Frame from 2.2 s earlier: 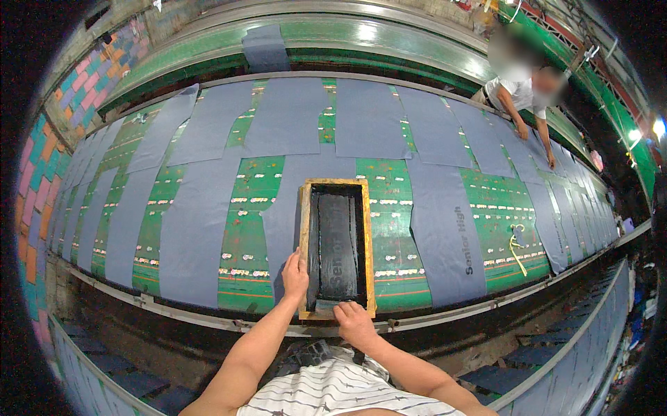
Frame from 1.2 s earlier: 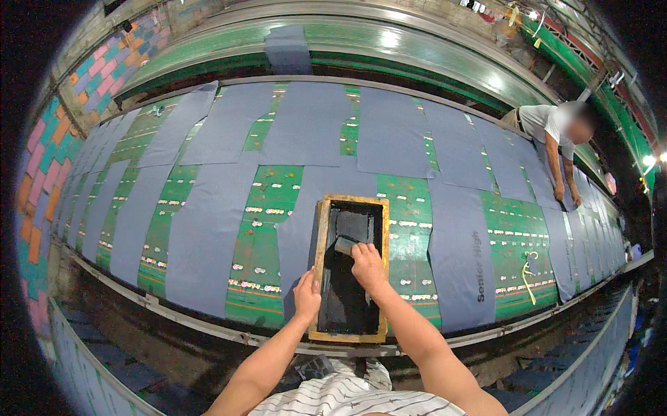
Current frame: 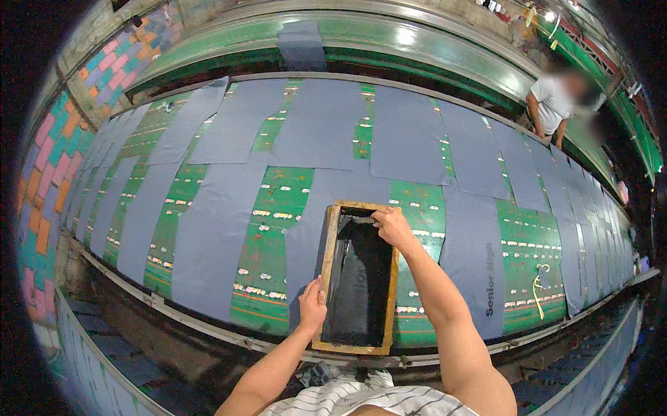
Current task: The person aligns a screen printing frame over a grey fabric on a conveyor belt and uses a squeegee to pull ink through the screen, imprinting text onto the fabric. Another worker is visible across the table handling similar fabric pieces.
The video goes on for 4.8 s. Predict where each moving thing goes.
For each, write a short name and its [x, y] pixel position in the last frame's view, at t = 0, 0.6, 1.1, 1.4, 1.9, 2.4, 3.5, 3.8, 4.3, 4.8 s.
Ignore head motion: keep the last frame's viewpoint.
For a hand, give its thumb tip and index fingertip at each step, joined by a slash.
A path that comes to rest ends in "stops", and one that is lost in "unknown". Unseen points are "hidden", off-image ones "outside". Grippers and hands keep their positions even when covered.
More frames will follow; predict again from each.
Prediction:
yellow wooden screen printing frame: [359, 275] [358, 275] [359, 275] [360, 274] [360, 273] [356, 275] [359, 272] [360, 266] [331, 259] [250, 247]
small grey squeegee: [364, 219] [366, 269] [361, 321] [359, 334] [361, 338] [361, 338] [359, 340] [361, 339] [337, 333] [249, 317]
left hand: [321, 293]/[319, 277] [321, 290]/[318, 274] [321, 287]/[319, 272] [322, 285]/[320, 270] [331, 291]/[319, 269] [324, 291]/[315, 271] [324, 295]/[314, 273] [324, 292]/[314, 269] [298, 285]/[287, 261] [221, 265]/[215, 242]
right hand: [377, 224]/[375, 219] [379, 274]/[375, 267] [372, 333]/[368, 323] [368, 352]/[364, 337] [394, 318]/[404, 307] [388, 314]/[389, 313] [389, 320]/[390, 314] [392, 317]/[394, 309] [369, 308]/[370, 303] [282, 296]/[285, 291]

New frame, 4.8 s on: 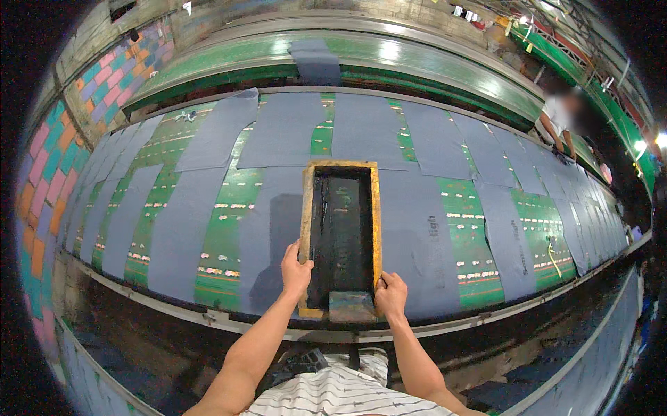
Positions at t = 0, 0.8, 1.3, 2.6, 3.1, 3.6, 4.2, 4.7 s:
yellow wooden screen printing frame: [342, 238] [303, 250] [299, 250] [300, 252] [298, 251] stops
small grey squeegee: [351, 307] [315, 314] [310, 315] [311, 314] [305, 313] [303, 302] [305, 305] [309, 245]
left hand: [308, 262]/[298, 239] [278, 272]/[271, 251] [277, 273]/[270, 252] [277, 273]/[269, 253] [277, 272]/[269, 254] stops
right hand: [379, 280]/[380, 276] [342, 292]/[344, 290] [338, 295]/[340, 290] [338, 294]/[340, 290] [311, 317]/[313, 302] [315, 309]/[311, 301] [314, 318]/[307, 304] [320, 257]/[314, 246]

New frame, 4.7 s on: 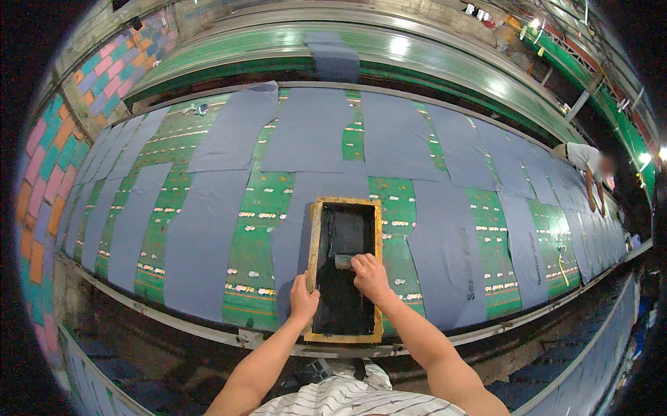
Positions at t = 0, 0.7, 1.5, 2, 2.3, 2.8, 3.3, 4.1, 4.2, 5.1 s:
yellow wooden screen printing frame: [345, 267] [344, 263] [346, 267] [346, 274] [347, 277] [339, 305] [339, 305] [339, 305] [339, 305] [346, 269]
small grey squeegee: [350, 261] [353, 217] [349, 244] [347, 303] [347, 323] [349, 327] [349, 323] [349, 323] [348, 322] [354, 323]
left hand: [314, 290]/[306, 273] [314, 292]/[306, 275] [314, 291]/[306, 275] [313, 287]/[306, 270] [313, 287]/[305, 269] [310, 257]/[296, 242] unknown
right hand: [360, 272]/[354, 262] [360, 221]/[356, 214] [362, 247]/[358, 243] [360, 315]/[354, 306] [356, 337]/[351, 324] [347, 346]/[352, 330] [344, 339]/[354, 327] [343, 338]/[353, 327] [340, 338]/[351, 327] [381, 301]/[385, 297]

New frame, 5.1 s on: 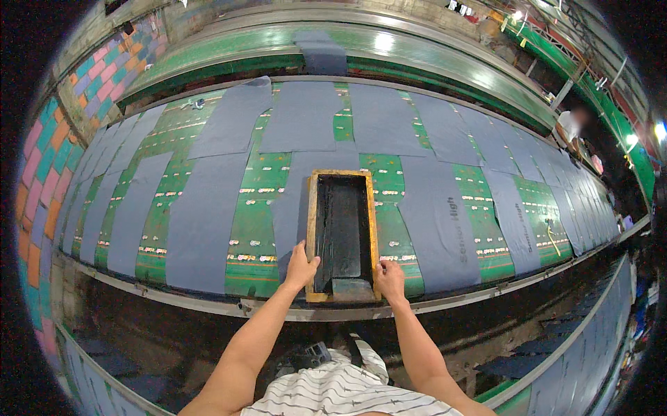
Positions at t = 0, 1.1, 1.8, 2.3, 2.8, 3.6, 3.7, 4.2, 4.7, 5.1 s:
yellow wooden screen printing frame: [342, 234] [341, 234] [340, 235] [341, 234] [342, 229] [342, 226] [340, 224] [292, 206] [224, 209] [218, 222]
small grey squeegee: [352, 289] [349, 290] [349, 291] [349, 291] [349, 295] [350, 295] [348, 292] [299, 278] [226, 275] [221, 286]
left hand: [317, 257]/[301, 240] [313, 259]/[301, 242] [313, 260]/[301, 243] [311, 260]/[301, 243] [312, 259]/[300, 242] [310, 258]/[300, 240] [309, 255]/[299, 237] [264, 239]/[254, 219] [203, 237]/[197, 220] [197, 249]/[192, 232]
right hand: [377, 265]/[380, 261] [373, 268]/[375, 267] [372, 271]/[375, 269] [371, 270]/[374, 269] [374, 271]/[377, 268] [374, 272]/[376, 268] [373, 270]/[375, 265] [330, 256]/[333, 251] [254, 255]/[258, 252] [246, 266]/[252, 260]

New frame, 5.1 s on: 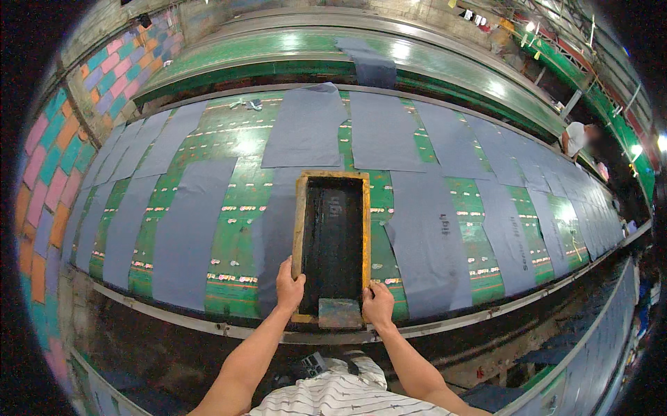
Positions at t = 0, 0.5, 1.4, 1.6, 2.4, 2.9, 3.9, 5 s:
yellow wooden screen printing frame: [332, 245] [326, 252] [322, 255] stops
small grey squeegee: [340, 314] [334, 317] [330, 317] [331, 316] [331, 315] [328, 307] [328, 279] [326, 203]
right hand: [365, 290]/[370, 283] [358, 295]/[362, 292] [355, 295]/[359, 294] [355, 295]/[359, 294] [350, 296]/[358, 284] [340, 316]/[334, 304] [338, 291]/[330, 277] [338, 206]/[332, 198]

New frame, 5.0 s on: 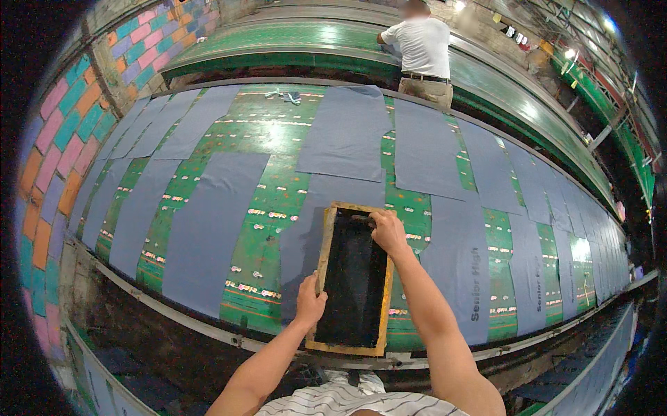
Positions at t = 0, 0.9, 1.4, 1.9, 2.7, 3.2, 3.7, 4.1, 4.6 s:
small grey squeegee: [364, 219] [359, 265] [350, 326] [348, 337] [350, 340] stops
right hand: [377, 227]/[372, 217] [372, 274]/[367, 269] [359, 341]/[356, 330] [351, 357]/[358, 335] [381, 319]/[385, 312] stops

